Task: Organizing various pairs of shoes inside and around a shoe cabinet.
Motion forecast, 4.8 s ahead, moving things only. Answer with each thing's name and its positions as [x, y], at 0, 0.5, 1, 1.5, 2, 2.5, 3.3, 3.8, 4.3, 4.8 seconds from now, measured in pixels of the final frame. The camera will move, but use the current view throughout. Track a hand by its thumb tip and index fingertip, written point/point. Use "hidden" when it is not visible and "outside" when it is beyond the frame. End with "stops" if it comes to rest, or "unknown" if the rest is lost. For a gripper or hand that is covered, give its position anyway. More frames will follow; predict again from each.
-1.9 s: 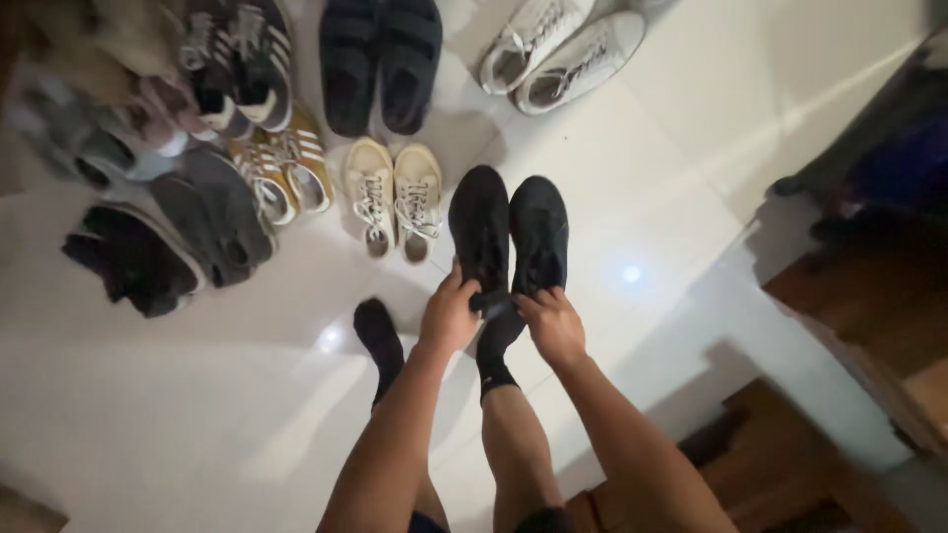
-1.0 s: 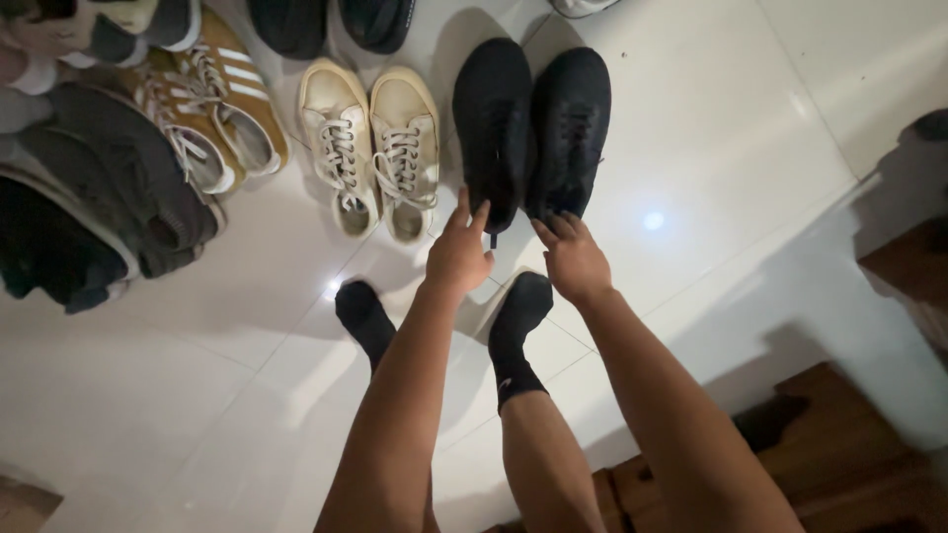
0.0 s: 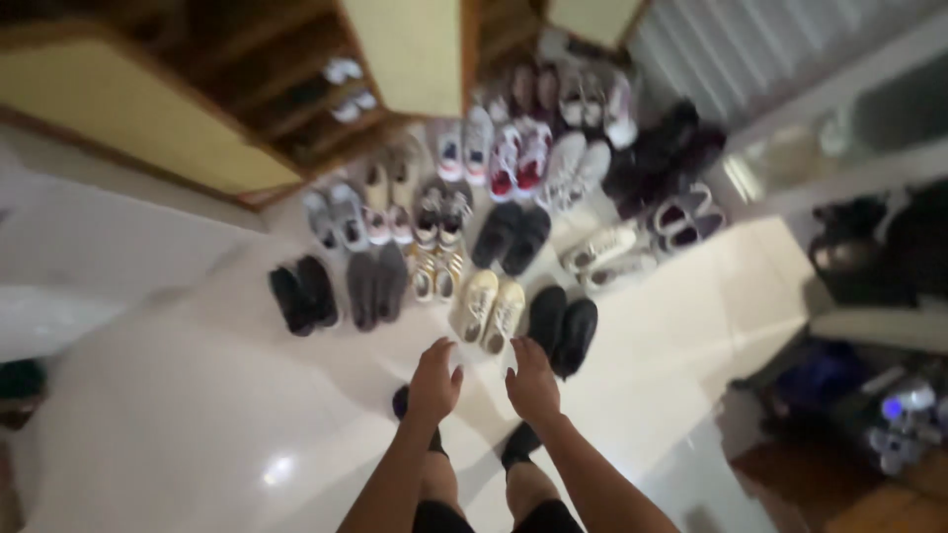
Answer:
wooden cabinet door with rattan panel: [141, 118] [141, 118] [141, 118] [141, 118] [141, 118] [116, 105] [109, 144] [147, 118] stops
left hand: [460, 368]/[452, 341] [285, 363]/[268, 337] [241, 312]/[215, 284] [204, 205]/[180, 174] [146, 107]/[118, 69] [157, 73]/[116, 6] [152, 183]/[162, 180] [169, 176]/[170, 178] [277, 164]/[256, 157] [330, 62]/[310, 38]
right hand: [510, 371]/[514, 338] [368, 341]/[371, 295] [298, 290]/[294, 240] [264, 186]/[245, 136] [216, 118]/[197, 67] [198, 110]/[199, 67] [189, 166]/[183, 122] [246, 170]/[237, 143] [324, 141]/[324, 118] [333, 60]/[331, 23]

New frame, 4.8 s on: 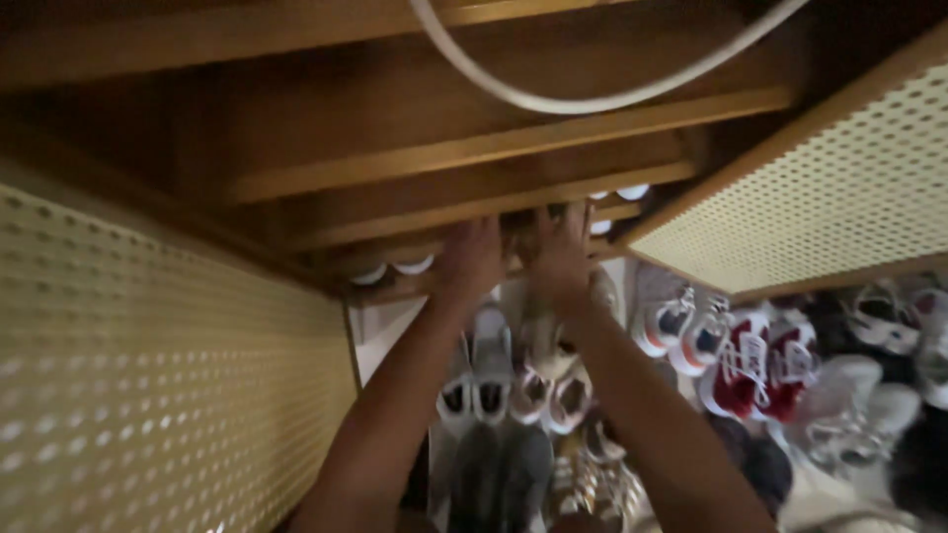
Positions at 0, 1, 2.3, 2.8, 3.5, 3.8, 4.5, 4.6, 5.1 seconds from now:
dark gray leather shoe: hidden [488, 223] [434, 420] hidden hidden hidden hidden hidden hidden
dark gray leather shoe: hidden [532, 219] [550, 413] hidden hidden hidden hidden hidden hidden
left hand: [509, 243]/[491, 200] [508, 230]/[482, 199] outside unknown
right hand: [516, 243]/[540, 194] [531, 230]/[556, 190] outside unknown

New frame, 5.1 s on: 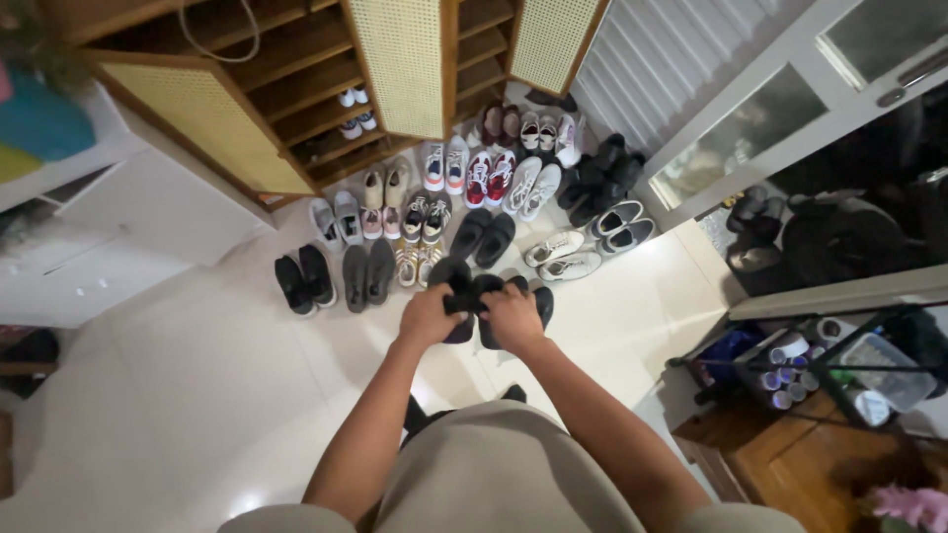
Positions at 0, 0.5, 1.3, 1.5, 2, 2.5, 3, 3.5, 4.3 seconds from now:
dark gray leather shoe: [450, 296] [530, 322] [572, 316] [572, 307] [583, 303] [593, 297] [599, 293] [605, 281] [605, 281]
dark gray leather shoe: [492, 303] [566, 347] [599, 326] [599, 328] [607, 322] [612, 314] [621, 307] [623, 297] [623, 297]
left hand: [462, 316]/[447, 299] [549, 339]/[551, 319] [580, 330]/[585, 315] [580, 327]/[585, 315] [584, 317]/[583, 312] [584, 313]/[592, 306] [581, 318]/[592, 306] [590, 320]/[594, 302] [532, 298]/[526, 285]
right hand: [484, 316]/[484, 302] [571, 344]/[558, 314] [603, 337]/[596, 316] [596, 329]/[593, 318] [590, 323]/[597, 313] [597, 316]/[602, 309] [599, 316]/[603, 312] [600, 321]/[608, 304] [570, 298]/[573, 275]

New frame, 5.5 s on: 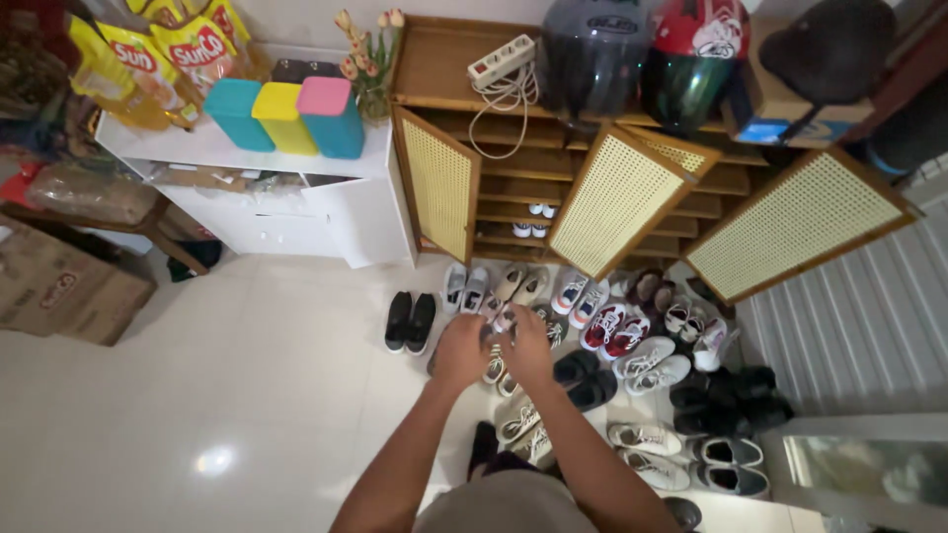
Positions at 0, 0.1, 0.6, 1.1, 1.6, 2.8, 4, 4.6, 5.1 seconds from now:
white slip-on shoe: [548, 212] [548, 212] [548, 212] [548, 212] [548, 212] [548, 212] [548, 212] [548, 212] [575, 187]
wooden cabinet door with rattan panel: [438, 187] [438, 187] [438, 187] [438, 187] [434, 214] [394, 223] [354, 188] stops
left hand: [485, 339]/[482, 318] [479, 332]/[477, 311] [462, 258]/[458, 235] [454, 190]/[460, 166] [465, 184]/[476, 161] [419, 203]/[412, 195] [505, 209]/[506, 203] [532, 201]/[538, 186] [537, 203]/[542, 185]
right hand: [503, 333]/[511, 303] [500, 323]/[505, 295] [483, 255]/[492, 225] [462, 189]/[490, 170] [465, 197]/[481, 171] [470, 212]/[481, 195] [527, 223]/[537, 211] [552, 192]/[563, 177] [558, 187]/[568, 179]

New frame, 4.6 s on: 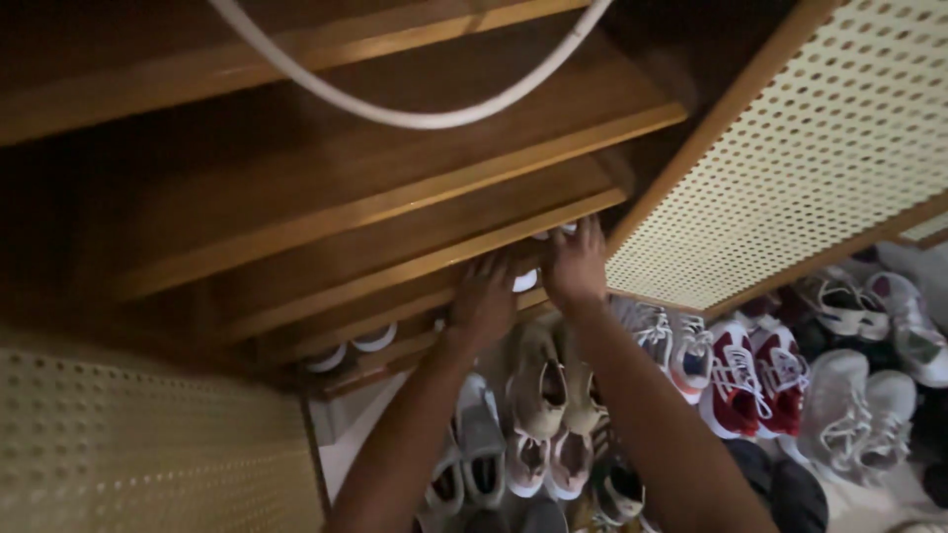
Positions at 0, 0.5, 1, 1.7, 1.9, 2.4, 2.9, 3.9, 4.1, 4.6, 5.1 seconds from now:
white slip-on shoe: hidden hidden [520, 263] [483, 301] [496, 312] [529, 331] [604, 366] [679, 479] [662, 490] [659, 511] [659, 511]
white slip-on shoe: [567, 228] [582, 216] [568, 247] [531, 306] [546, 321] [584, 349] [665, 395] [726, 510] [710, 513] [710, 527] [710, 527]
left hand: [517, 297]/[511, 257] [526, 292]/[518, 250] [511, 308]/[509, 253] [491, 372]/[493, 350] [496, 403]/[503, 365] [547, 441]/[544, 402] [603, 482]/[606, 445] outside/[695, 525] outside/[684, 529] [615, 486]/[611, 477] [523, 416]/[500, 396]
right hand: [547, 256]/[555, 212] [547, 234]/[555, 207] [546, 266]/[545, 252] [504, 396]/[499, 380] [510, 422]/[510, 413] [558, 447]/[558, 433] [624, 503]/[617, 494] outside outside [656, 518]/[666, 494] [525, 462]/[525, 436]

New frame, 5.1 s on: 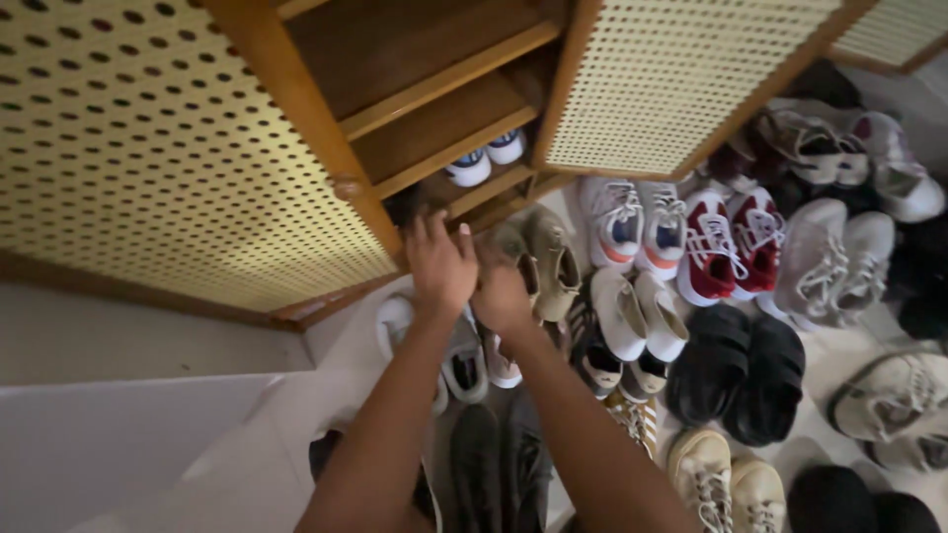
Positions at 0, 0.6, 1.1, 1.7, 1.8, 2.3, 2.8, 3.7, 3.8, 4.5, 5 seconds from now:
wooden cabinet door with rattan panel: [185, 170] [185, 170] [185, 170] [135, 220] [96, 242] [119, 340] stops
gray shoe with white sole: [272, 236] [272, 236] [272, 236] [272, 236] [272, 236] [272, 236] [272, 236] [272, 236] [272, 236] [362, 223] [388, 217]
gray shoe with white sole: [325, 216] [325, 216] [325, 216] [325, 216] [325, 216] [325, 216] [325, 216] [325, 216] [325, 216] [396, 201] [429, 195]
left hand: [464, 225]/[442, 210] [447, 215]/[421, 190] [395, 240]/[424, 203] [372, 265]/[366, 239] [381, 261]/[365, 238] [311, 263]/[300, 250] [396, 248]/[387, 234] [373, 224]/[328, 199] [371, 225]/[327, 199] [357, 239]/[350, 212] [401, 222]/[394, 210]
right hand: [477, 275]/[476, 254] [465, 212]/[472, 183] [347, 260]/[360, 195] [278, 288]/[269, 279] [256, 332]/[227, 303] [302, 243]/[308, 201] [430, 239]/[430, 211] [405, 216]/[402, 162] [407, 216]/[402, 164] [408, 200]/[399, 174] [446, 201]/[435, 185]

